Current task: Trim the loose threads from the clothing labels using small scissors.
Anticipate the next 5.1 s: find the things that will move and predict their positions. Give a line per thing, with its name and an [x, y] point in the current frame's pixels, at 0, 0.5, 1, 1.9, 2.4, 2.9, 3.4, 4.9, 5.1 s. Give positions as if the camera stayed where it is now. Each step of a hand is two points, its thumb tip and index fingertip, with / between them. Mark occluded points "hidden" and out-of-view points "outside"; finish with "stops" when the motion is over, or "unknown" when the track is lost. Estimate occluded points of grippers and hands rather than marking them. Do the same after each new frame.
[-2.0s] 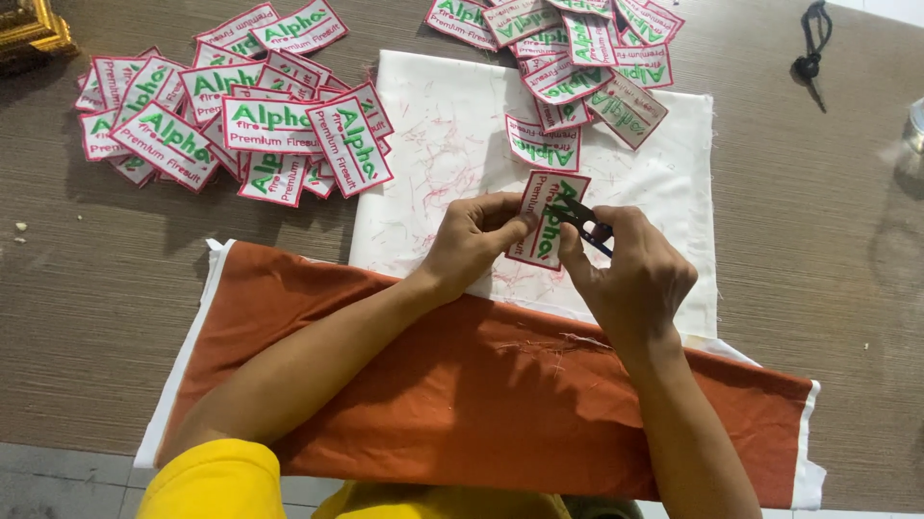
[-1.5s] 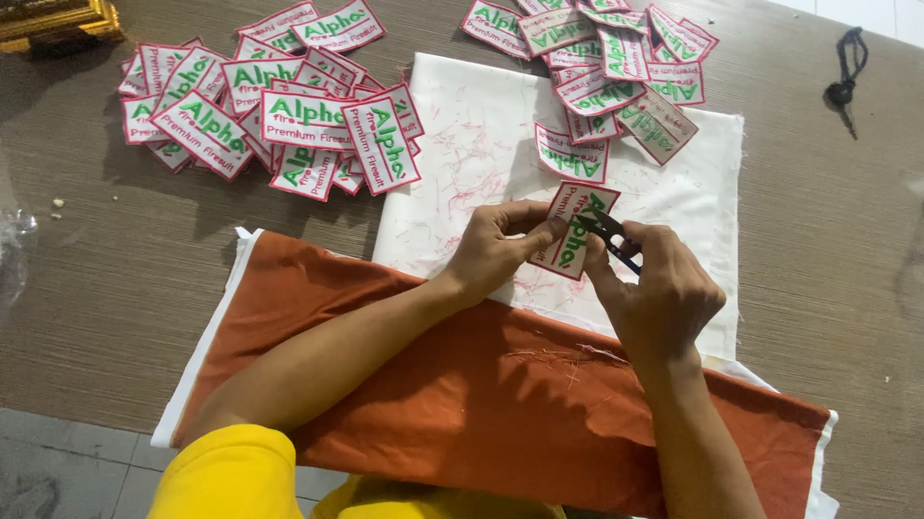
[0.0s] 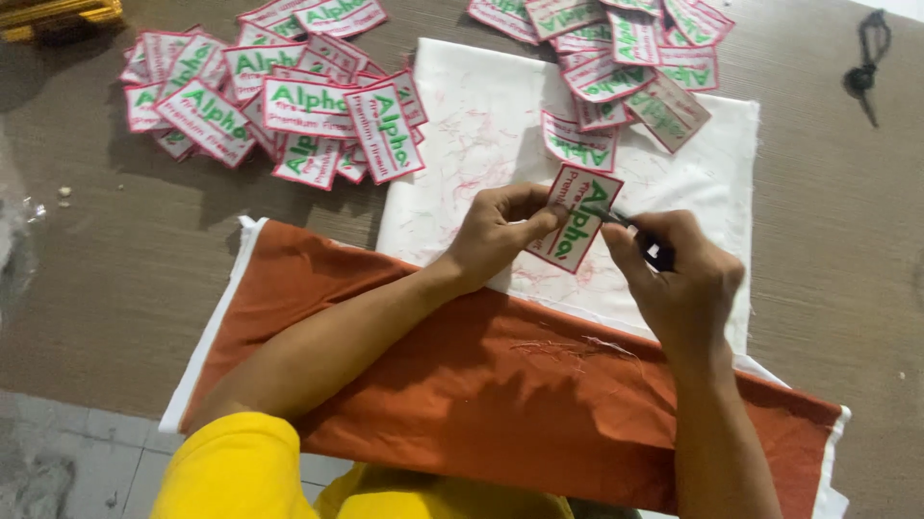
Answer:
small black thread snips: [635, 234] [623, 221] [610, 229] [621, 226] [646, 227] [630, 225] [629, 227] [680, 240] [685, 235]
red-bordered Alpha label: [576, 218] [574, 217] [578, 226] [575, 218] [572, 217] [566, 226] [561, 228] [603, 241] [617, 243]
left hand: [562, 214]/[571, 201] [574, 214]/[577, 189] [577, 225]/[582, 191] [578, 222]/[575, 173] [574, 224]/[564, 174] [578, 227]/[577, 205] [567, 226]/[571, 195] [600, 251]/[585, 256] [603, 277]/[596, 273]
right hand: [611, 225]/[638, 225] [606, 218]/[641, 212] [590, 226]/[621, 217] [596, 225]/[630, 220] [608, 219]/[640, 215] [609, 219]/[644, 218] [602, 228]/[637, 219] [636, 226]/[631, 222] [655, 214]/[639, 224]

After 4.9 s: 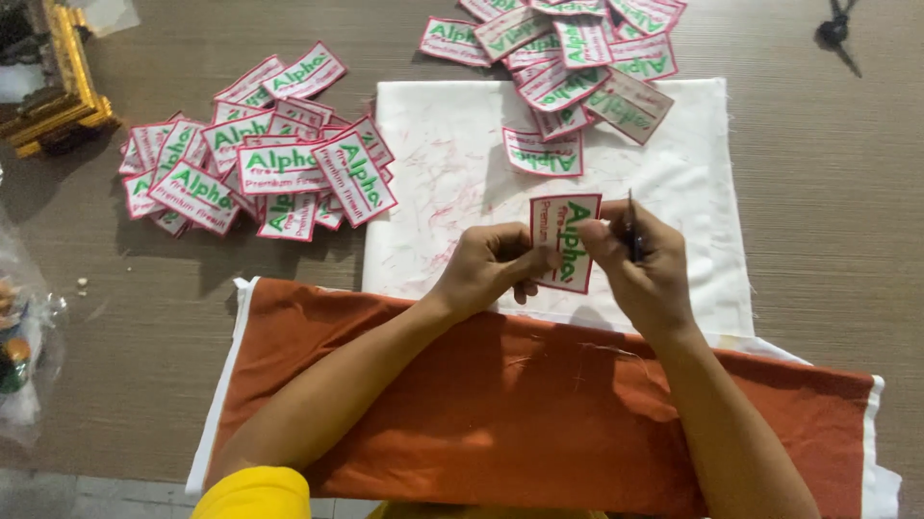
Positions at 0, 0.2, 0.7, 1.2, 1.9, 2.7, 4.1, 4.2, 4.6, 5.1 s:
small black thread snips: [632, 229] [634, 224] [641, 221] [594, 229] [609, 234] [650, 221] [684, 206] [683, 203] [666, 204] [593, 215]
red-bordered Alpha label: [564, 242] [576, 242] [570, 229] [546, 253] [546, 257] [557, 227] [323, 166] stops
red-bordered Alpha label: [543, 153] [543, 153] [543, 153] [543, 153] [543, 153] [543, 153] [543, 153] [543, 153] [551, 174] [561, 208]
left hand: [557, 253]/[547, 260] [564, 278]/[559, 275] [523, 205]/[534, 199] [543, 220]/[547, 204] [539, 224]/[546, 207] [525, 215]/[528, 190] [512, 150]/[501, 141] [519, 147]/[497, 147] [523, 179]/[518, 145] [543, 206]/[544, 177]
right hand: [586, 223]/[585, 220] [601, 209]/[590, 221] [610, 208]/[597, 223] [564, 227]/[603, 226] [582, 226]/[611, 233] [628, 192]/[629, 218] [675, 181]/[631, 205] [674, 180]/[628, 204] [655, 180]/[623, 197] [565, 210]/[596, 209]

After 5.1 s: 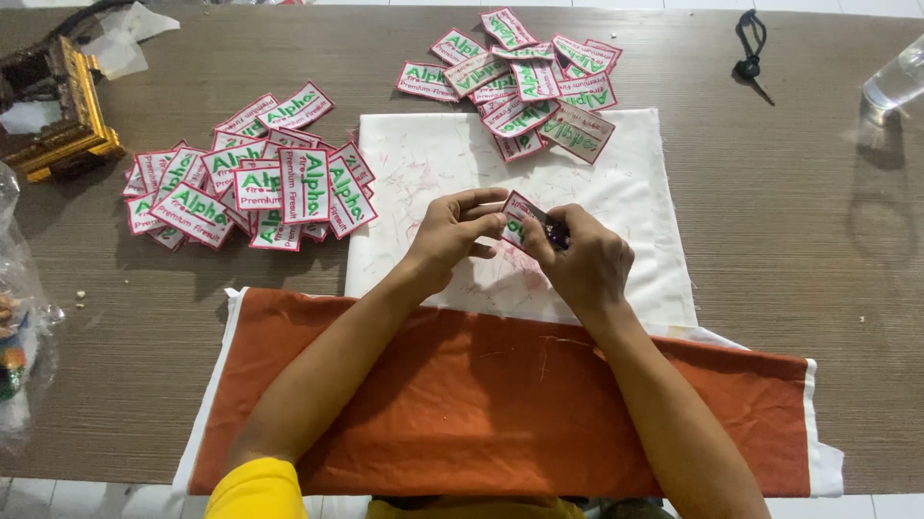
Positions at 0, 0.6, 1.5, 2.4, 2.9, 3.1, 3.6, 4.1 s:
small black thread snips: [552, 228] [551, 233] [572, 222] [538, 238] [541, 242] [564, 247] [622, 205] [552, 233]
red-bordered Alpha label: [528, 226] [529, 235] [530, 234] [527, 259] [524, 261] [529, 260] [532, 262] [511, 251]
left hand: [505, 219]/[507, 195] [506, 228]/[511, 203] [468, 190]/[467, 166] [505, 231]/[514, 221] [501, 232]/[511, 221] [501, 230]/[512, 221] [504, 235]/[514, 224] [506, 231]/[504, 214]
right hand: [526, 223]/[554, 223] [524, 220]/[545, 222] [543, 214]/[542, 223] [520, 235]/[543, 233] [520, 240]/[543, 233] [531, 228]/[549, 233] [602, 189]/[586, 202] [551, 218]/[558, 244]

